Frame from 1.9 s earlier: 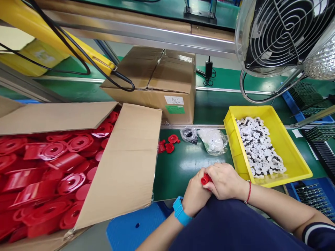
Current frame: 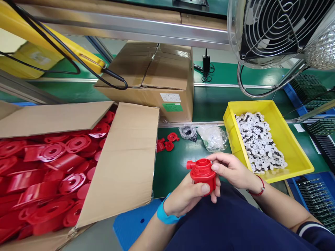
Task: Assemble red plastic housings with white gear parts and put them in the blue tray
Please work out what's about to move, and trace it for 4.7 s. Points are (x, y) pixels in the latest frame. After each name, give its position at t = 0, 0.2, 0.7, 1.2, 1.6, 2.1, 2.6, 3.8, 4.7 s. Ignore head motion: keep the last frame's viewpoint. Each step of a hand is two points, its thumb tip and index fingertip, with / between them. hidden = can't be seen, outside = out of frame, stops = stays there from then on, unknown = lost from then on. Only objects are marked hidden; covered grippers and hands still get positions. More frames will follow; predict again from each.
red plastic housing with spouted cover: (203, 175) (203, 176) (200, 176) (205, 184) (203, 175) (221, 155) (231, 161) (237, 152) (243, 155)
red plastic housing with spouted cover: (160, 145) (160, 145) (160, 145) (160, 145) (160, 145) (160, 145) hidden (222, 148) (222, 152)
left hand: (210, 187)/(219, 181) (203, 186)/(220, 185) (199, 186)/(216, 184) (216, 189)/(209, 169) (212, 179)/(204, 167) (187, 149)/(177, 145) unknown
right hand: (211, 167)/(203, 165) (211, 166)/(205, 167) (212, 167)/(202, 164) (219, 179)/(205, 170) (205, 187)/(198, 163) (220, 162)/(220, 147) (232, 167)/(230, 153) (244, 151)/(233, 141) (256, 159)/(241, 142)

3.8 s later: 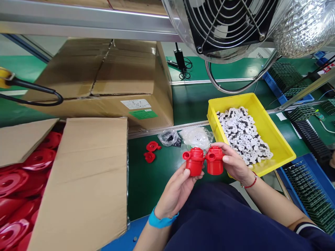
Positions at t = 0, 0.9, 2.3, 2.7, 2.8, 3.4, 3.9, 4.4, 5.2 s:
red plastic housing with spouted cover: (215, 160) (218, 168) hidden (229, 156) (219, 163) (243, 175) (191, 183) (159, 163) (163, 159)
red plastic housing with spouted cover: (195, 161) (191, 171) (182, 202) (147, 180) (143, 178) (140, 174) stops
left hand: (188, 169)/(196, 159) (183, 182)/(194, 167) (186, 206)/(183, 176) (155, 176)/(153, 177) (149, 173)/(145, 175) (151, 173)/(136, 176) (200, 182)/(195, 168) (169, 161)/(157, 158) (147, 175)/(133, 179)
right hand: (222, 159)/(212, 147) (232, 169)/(217, 150) unknown

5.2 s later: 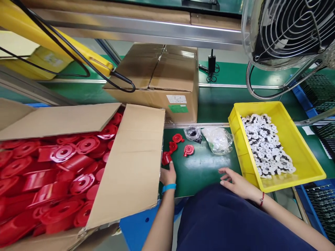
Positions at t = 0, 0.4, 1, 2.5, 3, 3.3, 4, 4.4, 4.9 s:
red plastic housing with spouted cover: (166, 158) (170, 160) (184, 149) stops
red plastic housing body: hidden hidden hidden hidden (185, 191) (197, 193) (178, 199) (87, 228) (55, 237)
small red round cap: hidden hidden hidden hidden hidden hidden hidden (189, 167) (174, 163)
left hand: (171, 162)/(159, 164) (175, 159)/(166, 156) (186, 157)/(179, 147) (81, 169)/(51, 162) (186, 199)/(185, 182) (200, 196)/(198, 190) (181, 206)/(178, 189) (88, 231)/(94, 211) (49, 243)/(55, 221)
right hand: (221, 183)/(218, 173) (225, 182)/(222, 173) (223, 183)/(220, 173) (215, 181)/(212, 174) (195, 187)/(192, 178) (195, 180)/(201, 186) (202, 161)/(201, 160) (187, 168)/(187, 168) (185, 171)/(187, 163)

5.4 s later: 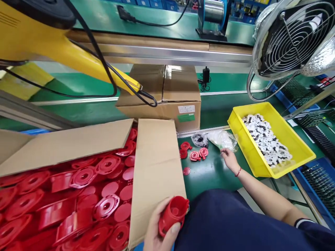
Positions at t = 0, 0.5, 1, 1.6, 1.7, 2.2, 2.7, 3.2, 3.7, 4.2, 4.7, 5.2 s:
red plastic housing body: (174, 215) (211, 179) (218, 180) (237, 182) (237, 183) (238, 182) (238, 182) (238, 183) (237, 179) (244, 169) stops
white gear with black shaft: hidden hidden hidden hidden hidden hidden hidden hidden (260, 130) (246, 164) stops
left hand: (174, 218)/(165, 203) (214, 180)/(208, 174) (217, 175)/(212, 172) (240, 176)/(237, 175) (240, 177)/(236, 175) (241, 180)/(234, 174) (241, 182)/(235, 176) (241, 185)/(235, 178) (242, 182)/(230, 169) (240, 175)/(241, 155) (239, 178)/(242, 157) (238, 179)/(241, 158)
right hand: (222, 153)/(220, 151) (236, 154)/(233, 152) (241, 139)/(238, 137) (254, 132)/(252, 129) (252, 133)/(253, 129) (254, 130)/(253, 129) (246, 134)/(247, 131) (246, 132)/(245, 132) (259, 129)/(257, 132) (248, 163)/(243, 166) stops

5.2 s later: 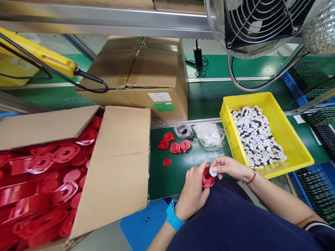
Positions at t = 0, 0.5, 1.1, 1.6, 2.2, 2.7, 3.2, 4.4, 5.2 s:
red plastic housing body: (208, 178) (208, 178) (208, 178) (208, 178) (205, 179) (200, 176) (201, 177) (199, 197) (190, 173)
white gear with black shaft: (213, 171) (213, 170) (213, 170) (213, 171) (210, 171) (215, 165) (209, 171) (201, 195) (190, 171)
left hand: (204, 184)/(207, 162) (202, 184)/(207, 162) (202, 184)/(208, 161) (202, 185)/(208, 162) (200, 184)/(204, 161) (203, 184)/(192, 162) (202, 184)/(193, 162) (191, 206)/(195, 170) (194, 181)/(184, 163)
right hand: (212, 171)/(212, 172) (213, 170)/(213, 172) (214, 169)/(214, 171) (213, 169)/(212, 172) (208, 169)/(209, 172) (216, 164)/(213, 166) (208, 169)/(207, 167) (208, 204)/(197, 190) (206, 184)/(198, 174)

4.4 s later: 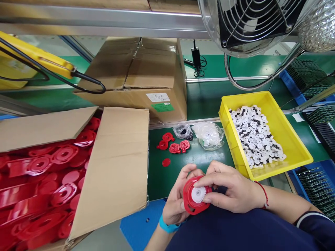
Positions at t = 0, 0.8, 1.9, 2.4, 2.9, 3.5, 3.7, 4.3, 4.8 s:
red plastic housing body: (196, 195) (188, 172) (163, 183) (160, 190) (160, 207) (149, 222) (135, 230) (156, 190) (177, 172)
white gear with black shaft: (198, 194) (188, 171) (163, 182) (159, 188) (160, 206) (149, 221) (133, 228) (153, 188) (174, 170)
red round cover with spout: (167, 137) (167, 137) (167, 137) (167, 137) (167, 137) (169, 137) (166, 134) (186, 163) (207, 167)
left hand: (189, 204)/(193, 169) (192, 180)/(182, 163) (166, 188)/(157, 177) (161, 194)/(156, 185) (164, 214)/(152, 201) (155, 228)/(131, 221) (140, 237)/(129, 220) (165, 198)/(155, 180) (182, 180)/(180, 160)
right hand: (205, 202)/(195, 189) (204, 182)/(196, 174) (185, 150)/(186, 148) (187, 150)/(186, 149) (172, 145)/(170, 140) (167, 135)/(171, 135) (169, 131)/(169, 132) (189, 157)/(195, 156) (211, 159)/(215, 160)

